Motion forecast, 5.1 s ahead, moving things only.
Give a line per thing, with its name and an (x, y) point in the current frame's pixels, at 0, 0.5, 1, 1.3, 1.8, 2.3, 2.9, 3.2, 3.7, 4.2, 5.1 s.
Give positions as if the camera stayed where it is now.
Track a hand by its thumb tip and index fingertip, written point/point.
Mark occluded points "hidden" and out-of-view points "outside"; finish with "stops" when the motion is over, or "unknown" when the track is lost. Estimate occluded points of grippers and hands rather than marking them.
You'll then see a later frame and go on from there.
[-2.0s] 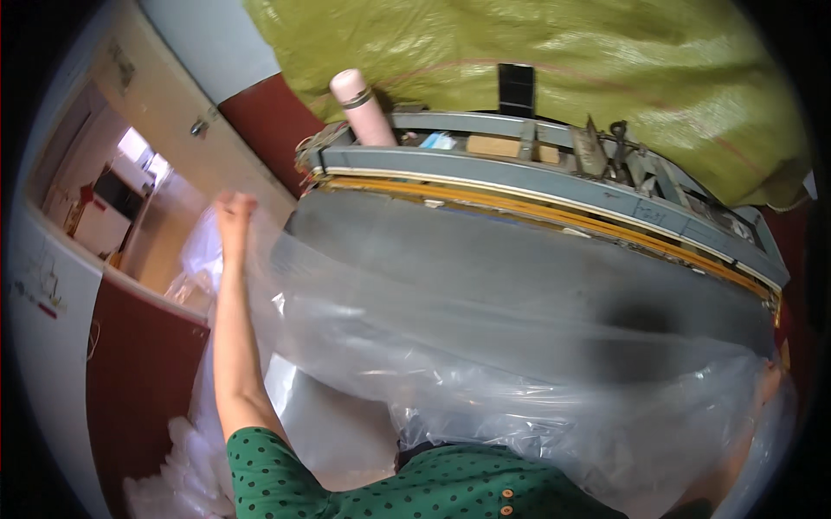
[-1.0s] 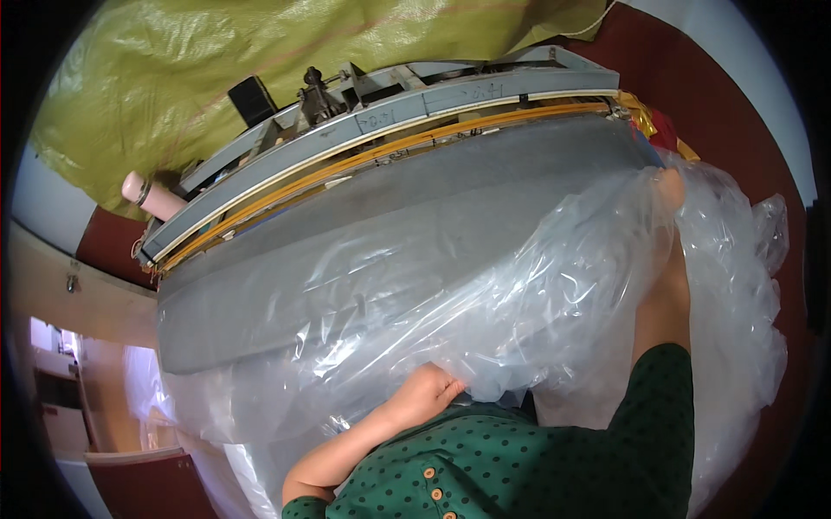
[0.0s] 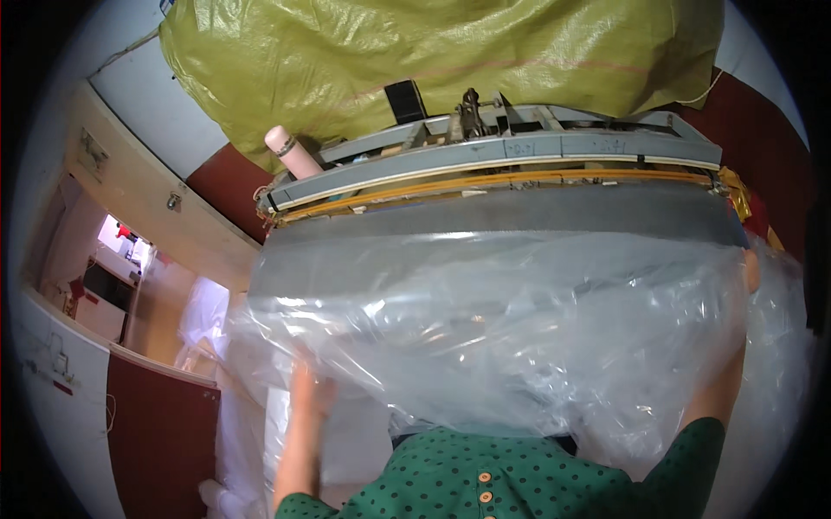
clear plastic sheeting: (500, 337) (466, 324) (480, 328) (479, 324) (495, 331) (503, 262) (513, 274) (510, 301) (515, 275) (497, 273) (427, 324)
left hand: (288, 351)/(298, 343) (173, 270)/(172, 277) (287, 312)/(278, 301) (349, 273)/(346, 259) (343, 258)/(339, 251) (239, 193)/(247, 192) (247, 219)/(252, 220) (296, 238)/(296, 242) (296, 220)/(297, 227) (298, 220)/(297, 223) (285, 315)/(283, 314)

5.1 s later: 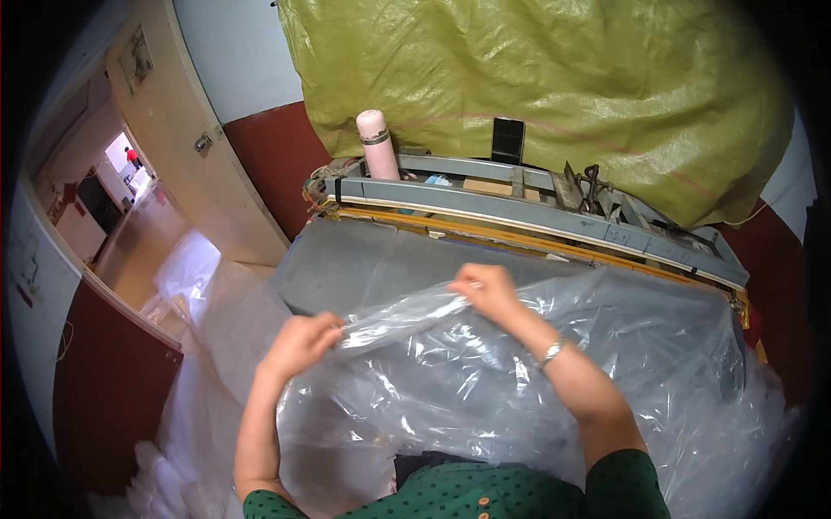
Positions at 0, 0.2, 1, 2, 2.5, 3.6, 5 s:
clear plastic sheeting: (500, 376) (513, 390) (532, 388) (570, 405) (600, 399) (549, 378) (563, 364)
left hand: (336, 330)/(332, 327) (375, 391)/(367, 388) (216, 205)/(208, 204) (653, 452)/(669, 436) (669, 409)/(671, 398) (372, 356)/(372, 362) (369, 229)/(373, 235)
right hand: (458, 285)/(467, 282) (620, 290)/(624, 295) (745, 363)/(747, 369) (736, 354)/(737, 361) (736, 352)/(736, 358) (739, 350)/(738, 357) (746, 324)/(745, 329)

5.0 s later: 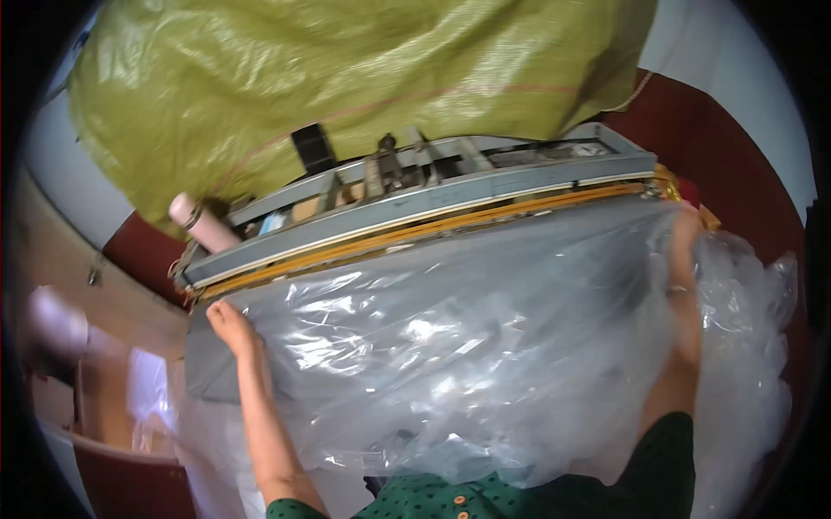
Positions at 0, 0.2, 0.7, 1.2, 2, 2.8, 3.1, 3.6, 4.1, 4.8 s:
clear plastic sheeting: (461, 350) (459, 341) (454, 331) (449, 348) (459, 397) (423, 391) (450, 368) (524, 366) (540, 371) (492, 374)
left hand: (229, 299)/(236, 301) (224, 293)/(227, 298) (219, 290)/(220, 292) (234, 317)/(228, 321) (336, 327)/(339, 331) (342, 330)/(321, 310) (318, 410)/(304, 400) (516, 438)/(521, 417) (382, 466)/(383, 451) (292, 426)/(283, 373)
right hand: (682, 207)/(683, 212) (633, 195)/(635, 200) (638, 193)/(640, 194) (641, 214)/(645, 215) (569, 230)/(560, 211) (388, 269)/(380, 271) (625, 222)/(621, 219) (683, 240)/(682, 249) stops

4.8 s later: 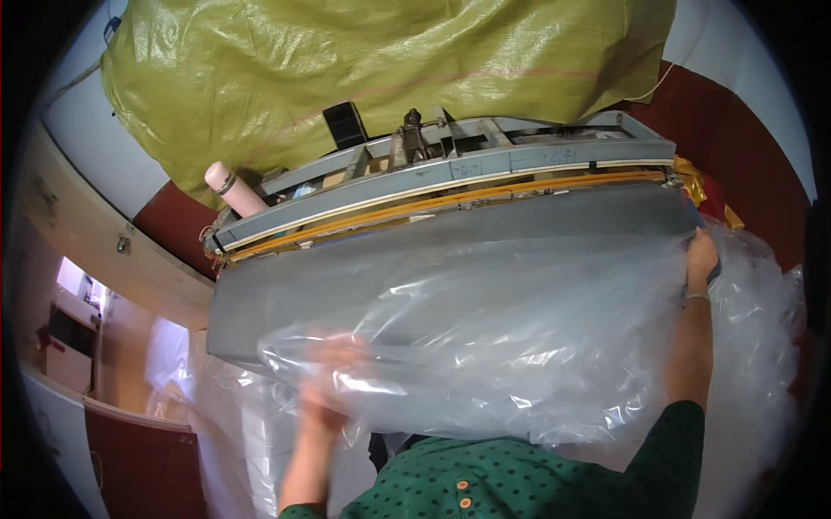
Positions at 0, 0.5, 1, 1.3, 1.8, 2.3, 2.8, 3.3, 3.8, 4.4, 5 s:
clear plastic sheeting: (500, 344) (439, 354) (462, 347) (466, 350) (467, 352) (472, 334) (475, 304) (462, 302) (399, 337) (452, 341) (448, 360)
left hand: (300, 371)/(299, 324) (158, 317)/(159, 313) (288, 326)/(280, 307) (300, 285)/(298, 281) (310, 278)/(304, 275) (261, 266)/(264, 271) (258, 250)/(259, 257) (260, 254)/(258, 254) (219, 307)/(216, 303) (354, 402)/(358, 387) (257, 340)/(255, 332)
right hand: (699, 227)/(701, 235) (698, 227)/(700, 236) (703, 231)/(704, 236) (703, 228)/(706, 235) (726, 242)/(724, 241) (676, 194)/(675, 199) (656, 176)/(658, 181) (670, 178)/(673, 176) (436, 240)/(441, 235) (616, 249)/(623, 255) (658, 242)/(665, 250)

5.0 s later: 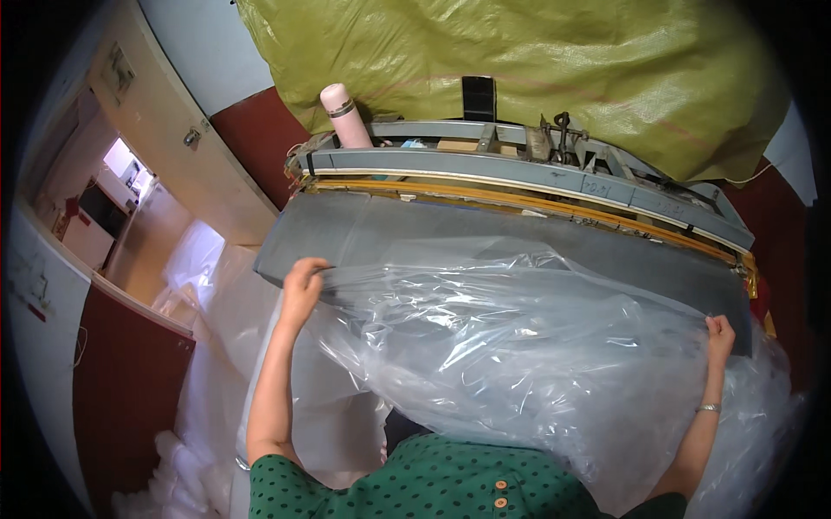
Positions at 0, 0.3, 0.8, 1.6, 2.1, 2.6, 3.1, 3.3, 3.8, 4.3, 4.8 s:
clear plastic sheeting: (513, 357) (522, 356) (531, 356) (542, 346) (538, 364) (540, 360) (538, 330) (526, 329) (524, 312) (519, 319) (534, 352)
left hand: (319, 273)/(320, 265) (375, 270)/(378, 259) (393, 278)/(394, 272) (425, 216)/(427, 212) (450, 233)/(443, 230) (450, 229)/(448, 222) (383, 175)/(383, 181) (375, 191)/(373, 196) (367, 188)/(363, 191) (367, 204)/(362, 202) (444, 242)/(456, 234)
right hand: (711, 318)/(714, 327) (712, 318)/(714, 328) (712, 318)/(714, 329) (713, 332)/(715, 343) (715, 397)/(715, 405) (723, 383)/(722, 391) (720, 276)/(718, 280) (696, 256)/(695, 261) (697, 252)/(700, 259) (695, 269)/(698, 271) (699, 380)/(699, 386)

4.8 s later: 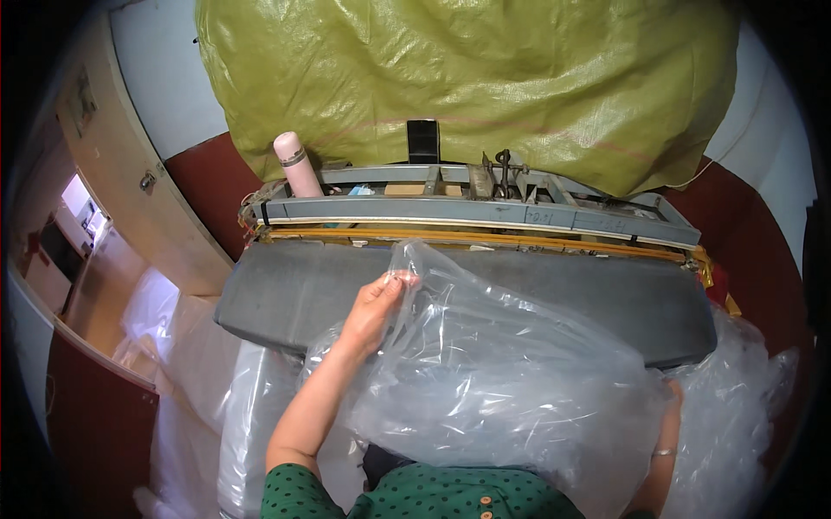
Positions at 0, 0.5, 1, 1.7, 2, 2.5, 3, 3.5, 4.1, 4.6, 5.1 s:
clear plastic sheeting: (500, 376) (492, 386) (523, 364) (482, 359) (474, 357) (536, 390) (542, 385) (514, 364) (503, 362) (502, 364) (505, 375)
left hand: (403, 283)/(414, 275) (440, 315)/(441, 283) (332, 394)/(330, 386) (272, 290)/(252, 272) (238, 286)/(230, 281) (494, 448)/(496, 447) (369, 389)/(380, 356) (244, 323)/(252, 324) (350, 325)/(349, 304) (383, 269)/(378, 270) (393, 279)/(385, 274)
right hand: (668, 374)/(670, 379) (442, 287)/(440, 268) (690, 203)/(681, 200) (702, 309)/(703, 313) (701, 311)/(702, 316) (700, 307)/(700, 316) (695, 304)/(695, 310) (696, 305)/(696, 313) (698, 308)/(697, 318) (701, 307)/(701, 315) (735, 321)/(731, 318)

